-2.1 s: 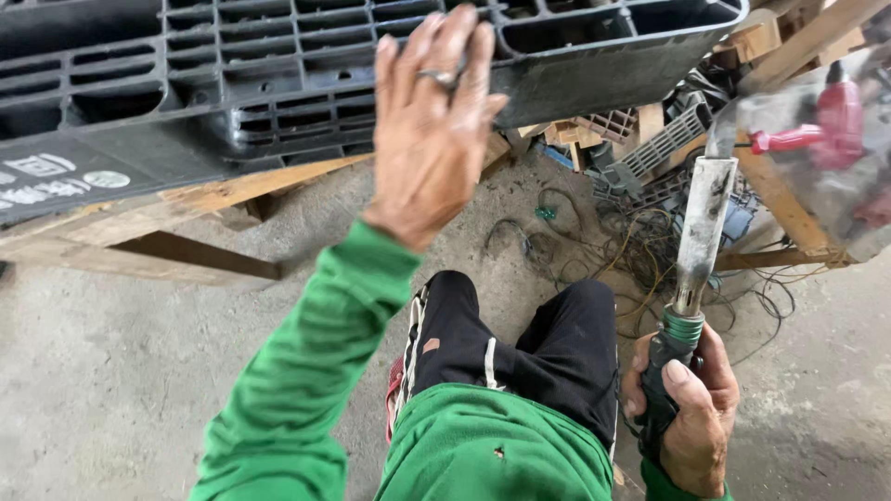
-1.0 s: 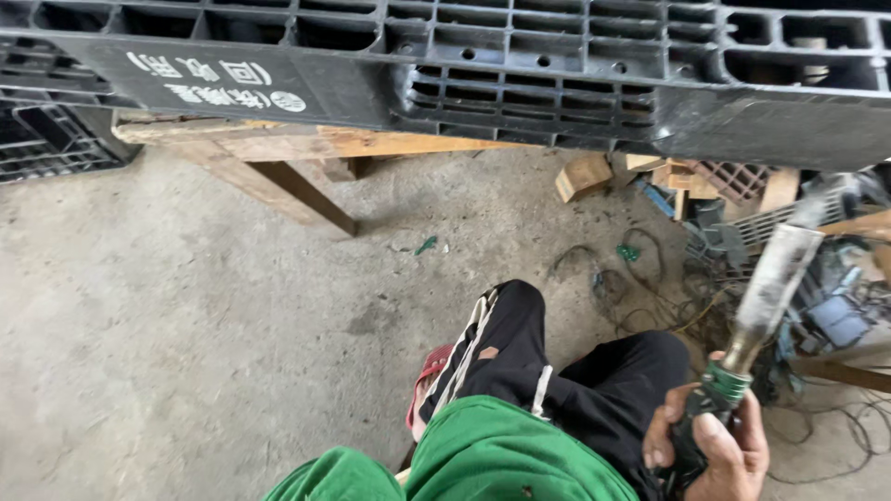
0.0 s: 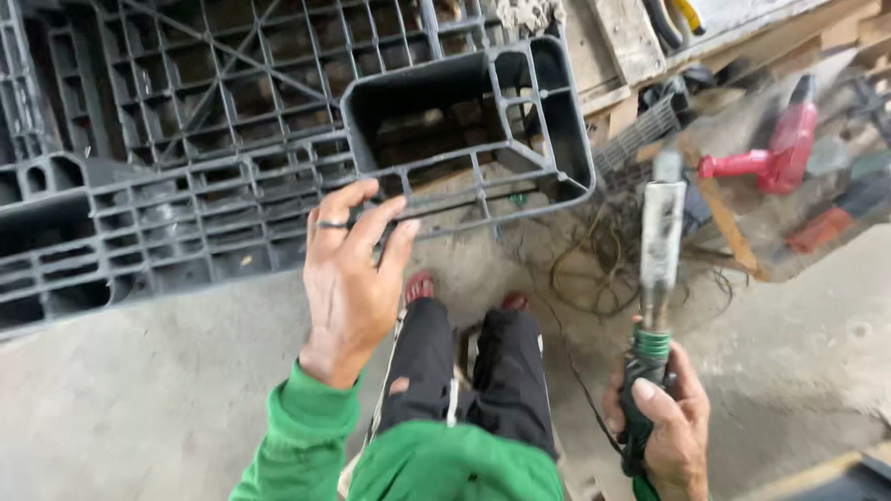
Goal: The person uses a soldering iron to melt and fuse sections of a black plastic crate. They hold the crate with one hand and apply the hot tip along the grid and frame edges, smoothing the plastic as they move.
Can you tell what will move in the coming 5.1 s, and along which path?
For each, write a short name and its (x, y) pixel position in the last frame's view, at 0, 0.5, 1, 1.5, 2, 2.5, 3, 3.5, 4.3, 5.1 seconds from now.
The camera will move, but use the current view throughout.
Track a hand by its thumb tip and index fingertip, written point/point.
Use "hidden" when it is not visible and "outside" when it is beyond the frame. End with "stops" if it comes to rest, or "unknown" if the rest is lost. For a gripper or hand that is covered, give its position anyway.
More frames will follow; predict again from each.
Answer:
soldering iron with green and black handle: (656, 309) (634, 288) (647, 233) (689, 170) (672, 151) (673, 142) (679, 92) (680, 78) (682, 116) (671, 150)
left hand: (414, 225)/(401, 196) (492, 104)/(482, 102) (508, 111)/(490, 135) (512, 97)/(490, 129) (512, 105)/(496, 135) (505, 92)/(491, 111) (486, 74)/(479, 76) (505, 89)/(495, 105) (506, 99)/(497, 122) (505, 99)/(499, 120)
right hand: (638, 381)/(639, 326) (651, 371)/(667, 307) (719, 294)/(699, 220) (791, 201)/(744, 149) (779, 170)/(724, 126) (778, 154)/(727, 116) (786, 86)/(725, 58) (805, 68)/(738, 45) (786, 84)/(729, 116) (781, 163)/(725, 134)

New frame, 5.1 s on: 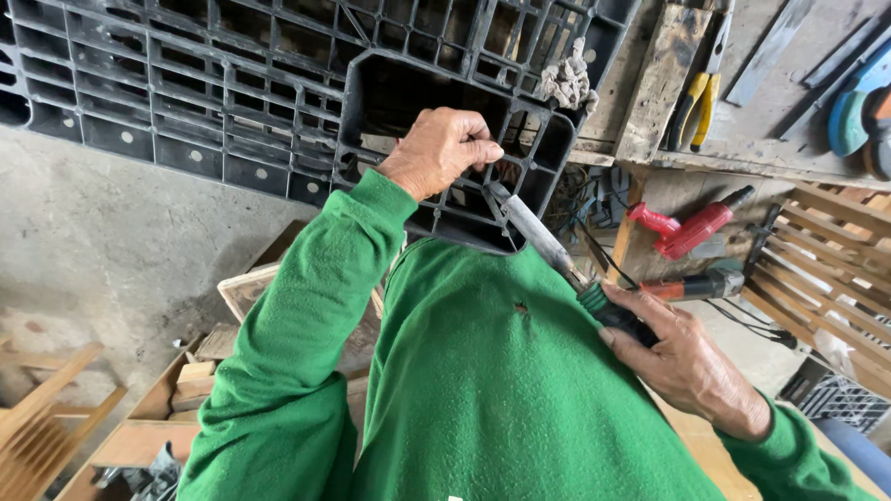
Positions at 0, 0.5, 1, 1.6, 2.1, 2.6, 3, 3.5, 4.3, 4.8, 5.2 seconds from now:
soldering iron with green and black handle: (574, 277) (597, 284) (589, 270) (593, 263) (595, 265) (594, 263) (610, 271) (563, 274) (605, 202) (601, 148) (597, 140)
left hand: (500, 152)/(487, 159) (500, 151)/(483, 165) (501, 149)/(482, 162) (496, 145)/(482, 158) (491, 129)/(489, 138) (490, 131)/(483, 147) (495, 146)/(488, 156) (498, 140)/(491, 148) (499, 130)/(495, 144) (504, 136)/(494, 150) (506, 115)/(509, 136)
right hand: (608, 340)/(607, 290) (630, 342)/(612, 315) (632, 307)/(617, 313) (637, 299)/(628, 316) (633, 300)/(624, 316) (630, 309)/(619, 288) (651, 350)/(651, 274) (611, 361)/(595, 290) (749, 219)/(711, 212) (721, 147)/(629, 111) (706, 150)/(630, 114)

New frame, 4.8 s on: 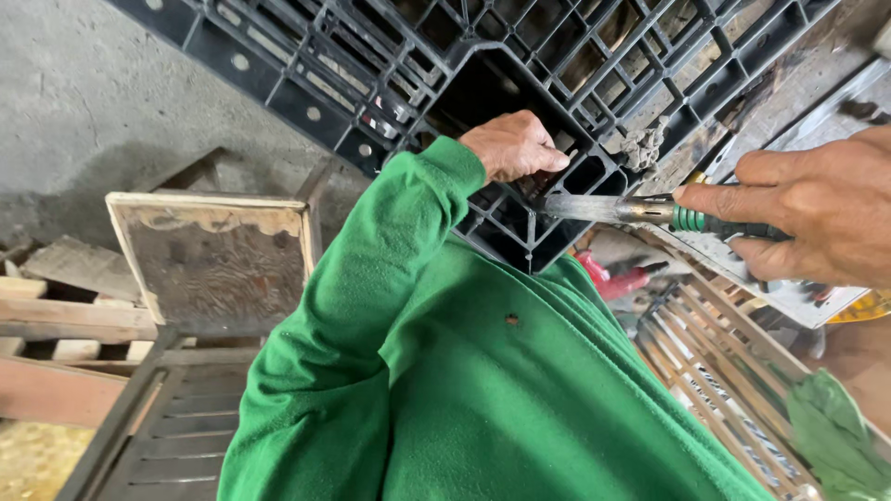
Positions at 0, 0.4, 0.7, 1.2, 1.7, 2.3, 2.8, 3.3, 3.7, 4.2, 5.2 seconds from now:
soldering iron with green and black handle: (649, 212) (650, 205) (637, 215) (634, 222) (634, 223) (638, 276) (579, 305) (549, 313) (547, 313) (586, 300) (714, 264)
small crumpled grey rag: (642, 147) (642, 147) (642, 147) (642, 147) (642, 147) (642, 147) (642, 147) (642, 147) (642, 147) (642, 147) (572, 199)
left hand: (563, 166)/(541, 172) (574, 148)/(559, 165) (574, 142)/(553, 165) (579, 143)/(541, 164) (575, 144)/(556, 166) (570, 131)/(554, 163) (578, 134)/(542, 172) (575, 136)/(546, 169) (574, 134)/(546, 169) (567, 154)/(565, 159) (593, 221)/(597, 207)
right hand: (751, 250)/(686, 191) (738, 247)/(691, 195) (723, 267)/(672, 202) (724, 284)/(672, 217) (722, 288)/(667, 222) (673, 338)/(664, 287) (615, 349)/(583, 342) (575, 360)/(547, 353) (565, 358)/(538, 341) (590, 356)/(569, 324) (690, 325)/(681, 275)

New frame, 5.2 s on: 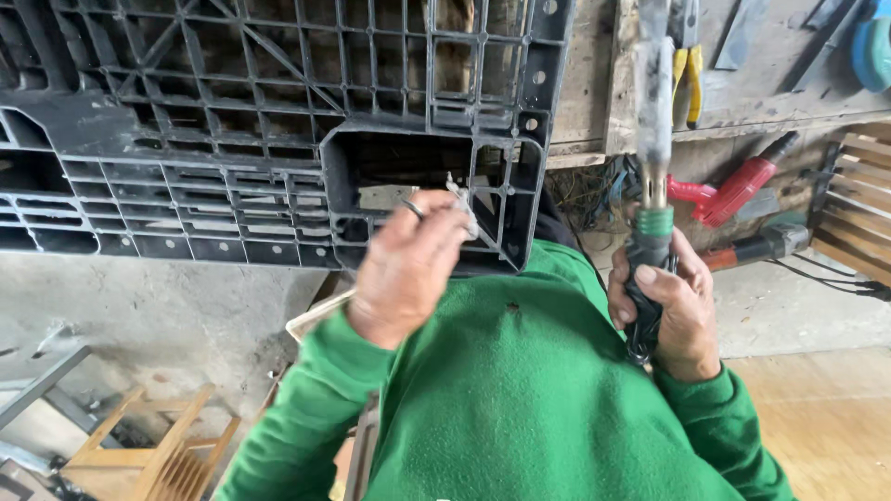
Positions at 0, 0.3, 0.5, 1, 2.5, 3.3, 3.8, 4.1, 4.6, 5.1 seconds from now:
soldering iron with green and black handle: (653, 188) (654, 177) (655, 181) (606, 212) (592, 231) (603, 217) (609, 212) (611, 207) (609, 205) (604, 228)
small crumpled grey rag: (461, 213) (479, 209) (456, 229) (452, 198) hidden hidden hidden hidden hidden hidden
left hand: (461, 234)/(459, 219) (481, 228)/(480, 218) (446, 234)/(445, 225) (451, 203)/(450, 181) (481, 173)/(485, 167) (479, 175)/(479, 170) (481, 173)/(473, 180) (485, 175)/(476, 171) (487, 179)/(476, 171) (479, 177)/(472, 165)
right hand: (646, 272)/(635, 215) (649, 266)/(640, 204) (657, 266)/(643, 214) (621, 297)/(623, 223) (638, 284)/(632, 237) (658, 262)/(637, 219) (661, 258)/(641, 209) (677, 259)/(654, 204) (667, 257)/(646, 204) (655, 280)/(644, 231)

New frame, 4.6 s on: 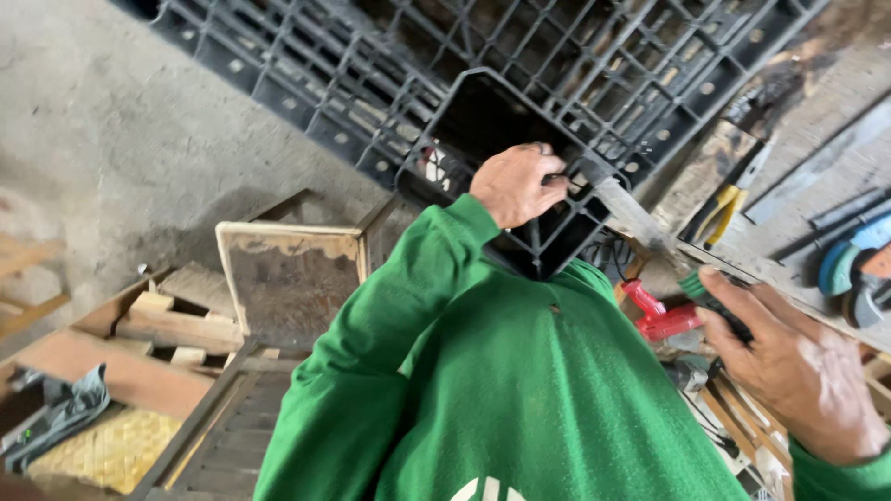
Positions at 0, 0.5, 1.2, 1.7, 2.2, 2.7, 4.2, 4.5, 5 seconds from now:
soldering iron with green and black handle: (675, 259) (655, 276) (659, 258) (654, 264) (637, 291) (609, 285) (606, 268) (608, 280) (622, 277)
left hand: (566, 188)/(556, 177) (562, 182)/(558, 170) (557, 187)/(555, 172) (552, 186)/(553, 171) stops
right hand: (702, 321)/(709, 272) (677, 336)/(689, 293) (692, 326)/(697, 284) (681, 334)/(691, 294) (649, 360)/(664, 318) (611, 379)/(623, 310) (625, 384)/(616, 296) (624, 394)/(618, 306) (620, 375)/(633, 299)

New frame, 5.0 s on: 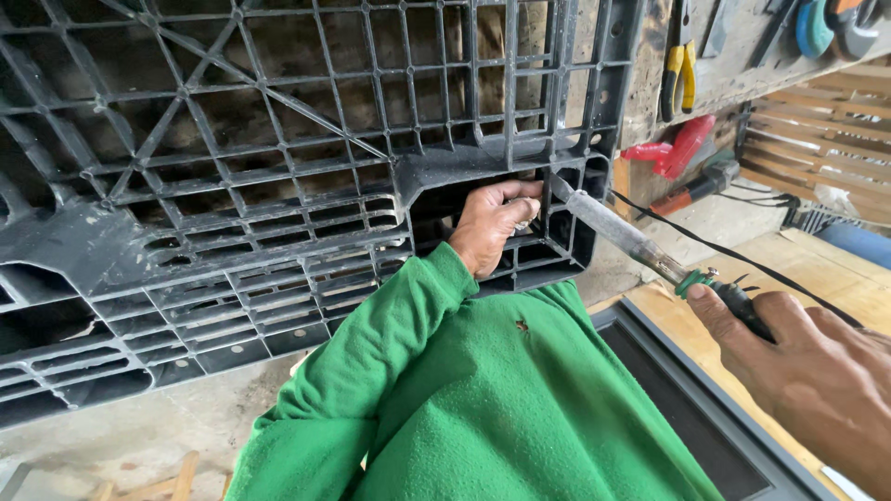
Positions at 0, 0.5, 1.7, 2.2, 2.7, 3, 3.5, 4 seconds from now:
soldering iron with green and black handle: (667, 267) (661, 257) (674, 241) (674, 240) (690, 225) (694, 216) (695, 213) (696, 223)
left hand: (535, 206)/(548, 195) (530, 204)/(542, 191) (531, 205)/(540, 191) (531, 206)/(541, 193) (526, 208)/(539, 191) (524, 208)/(535, 189) stops
right hand: (728, 359)/(693, 288) (749, 335)/(688, 276) (741, 319)/(699, 260) (742, 319)/(700, 260) (765, 288)/(716, 241) (781, 272)/(724, 226) (782, 262)/(724, 220) (732, 283)/(709, 249)

